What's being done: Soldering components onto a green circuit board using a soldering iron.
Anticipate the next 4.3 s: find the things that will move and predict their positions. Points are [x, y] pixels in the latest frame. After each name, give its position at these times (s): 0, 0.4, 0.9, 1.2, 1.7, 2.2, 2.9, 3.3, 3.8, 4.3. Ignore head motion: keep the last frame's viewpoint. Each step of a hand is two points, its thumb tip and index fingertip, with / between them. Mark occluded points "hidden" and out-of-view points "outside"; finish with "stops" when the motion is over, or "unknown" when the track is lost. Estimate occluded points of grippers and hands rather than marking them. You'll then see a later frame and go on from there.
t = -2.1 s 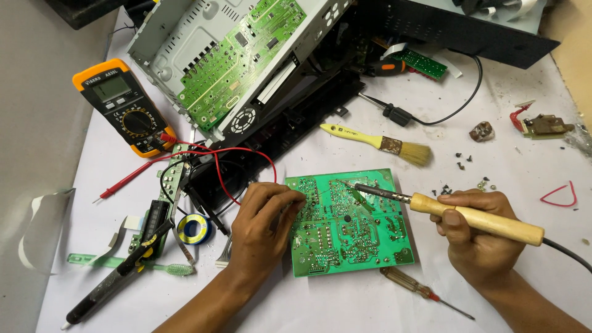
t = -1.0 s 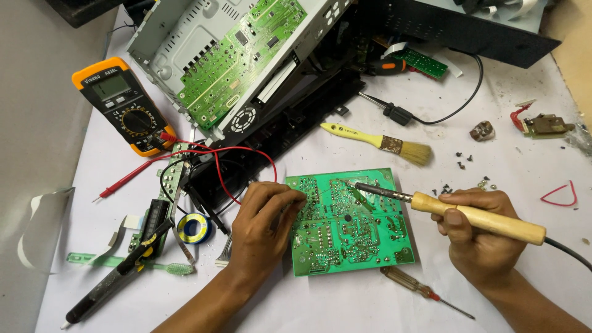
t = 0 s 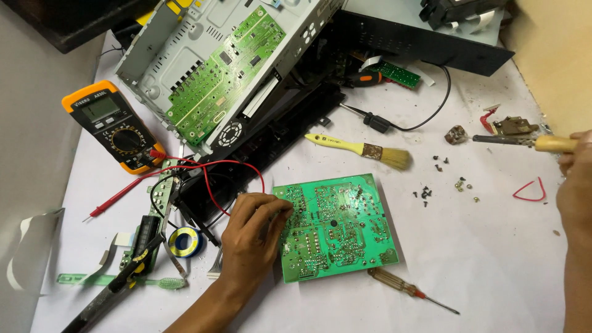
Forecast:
wooden-handled soldering iron: [551, 144] [544, 142] [540, 142] [539, 141] [539, 142] [538, 143] [548, 140] [555, 141] [475, 188] [458, 198]
right hand: outside/[569, 141] [579, 135]/[557, 139] [571, 132]/[558, 137] [570, 131]/[556, 138] [571, 135]/[559, 140] [570, 135]/[559, 140] [583, 136]/[564, 135] [566, 162]/[573, 154] [493, 178]/[487, 184] [469, 191]/[468, 192]

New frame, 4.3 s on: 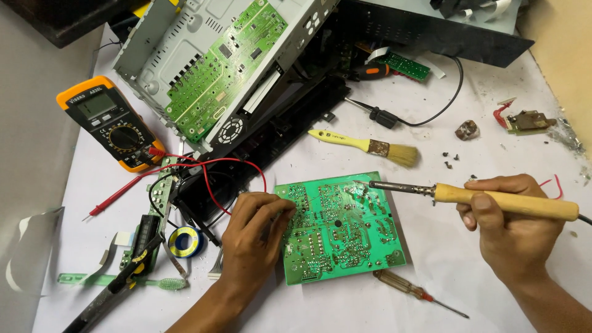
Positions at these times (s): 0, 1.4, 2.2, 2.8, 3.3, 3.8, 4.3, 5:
wooden-handled soldering iron: [467, 197] [490, 197] [467, 195] [464, 198] [434, 207] stops
right hand: [480, 189]/[478, 190] [511, 187]/[506, 192] [480, 188]/[478, 189] [476, 192]/[474, 192] [444, 210]/[442, 199] stops

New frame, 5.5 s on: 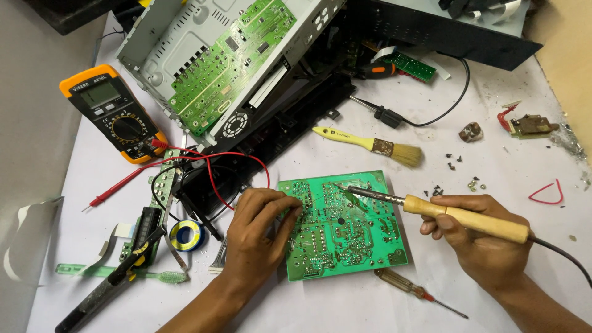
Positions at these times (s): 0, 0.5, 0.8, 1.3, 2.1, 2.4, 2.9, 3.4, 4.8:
wooden-handled soldering iron: [432, 210] [427, 224] [424, 229] [423, 229] [424, 230] [425, 230] [423, 229] [424, 229] [464, 181]
right hand: [442, 214]/[440, 203] [434, 236]/[439, 216] [431, 242]/[436, 221] [428, 243]/[431, 223] [430, 244]/[431, 222] [433, 243]/[432, 222] [428, 245]/[426, 222] [432, 244]/[430, 222] [501, 170]/[477, 176]

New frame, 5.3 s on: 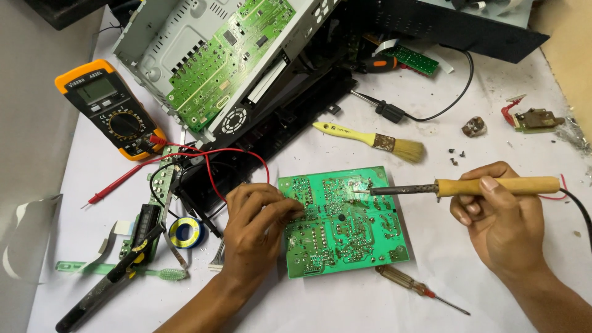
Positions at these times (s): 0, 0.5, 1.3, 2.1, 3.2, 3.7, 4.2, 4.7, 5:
wooden-handled soldering iron: [460, 188] [454, 193] [468, 212] [468, 210] [461, 206] [459, 206] [448, 207] [444, 208] [443, 209]
left hand: [298, 205]/[298, 204] [318, 240]/[323, 240] [329, 256]/[335, 256] [333, 257]/[337, 259] [334, 259]/[338, 258] [333, 257]/[338, 257] [327, 251]/[336, 250] [300, 207]/[297, 200] [301, 204]/[298, 198]
right hand: [485, 178]/[472, 183] [477, 182]/[464, 188] [493, 209]/[485, 204] [494, 209]/[485, 202] [486, 205]/[473, 200] [484, 205]/[473, 201] [471, 205]/[462, 199] [464, 207]/[459, 199] [460, 207]/[456, 199]

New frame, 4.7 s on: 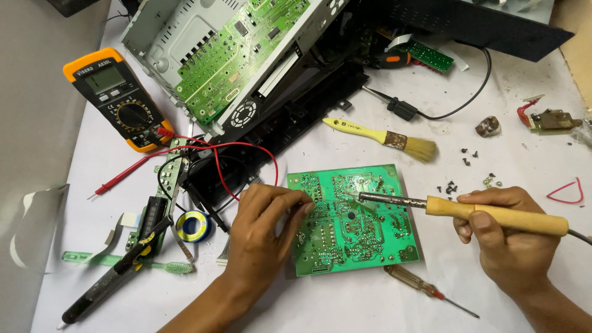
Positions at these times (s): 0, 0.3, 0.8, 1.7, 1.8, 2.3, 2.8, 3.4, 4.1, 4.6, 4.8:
wooden-handled soldering iron: [457, 210] [455, 211] [448, 211] [443, 212] [443, 212] [443, 213] [444, 213] [443, 213] [443, 213] [459, 203] [473, 190]
left hand: [311, 205]/[308, 198] [311, 202]/[308, 196] [309, 199]/[305, 195] [309, 200]/[305, 195] [309, 200]/[305, 194] [310, 200]/[306, 195] [311, 201]/[307, 194] [310, 200]/[306, 194] [307, 197]/[304, 194] [306, 198]/[302, 195] [292, 204]/[294, 201]
right hand: [478, 209]/[472, 201] [474, 210]/[469, 201] [466, 212]/[462, 203] [461, 213]/[457, 204] [461, 213]/[456, 204] [462, 213]/[456, 205] [461, 214]/[456, 206] [462, 214]/[457, 205] [463, 215]/[457, 205] [487, 199]/[475, 196] [506, 186]/[489, 185]

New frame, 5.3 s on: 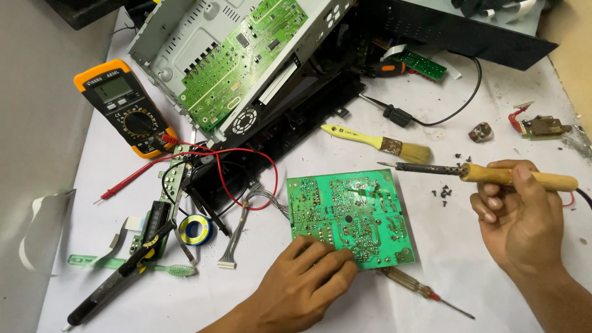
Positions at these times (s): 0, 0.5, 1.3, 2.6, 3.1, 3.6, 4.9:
left hand: [343, 273]/[353, 267] [351, 285]/[357, 289] [347, 292]/[352, 295] [348, 286]/[352, 293] [348, 289]/[354, 286] [347, 292]/[350, 291] [351, 287]/[354, 294]

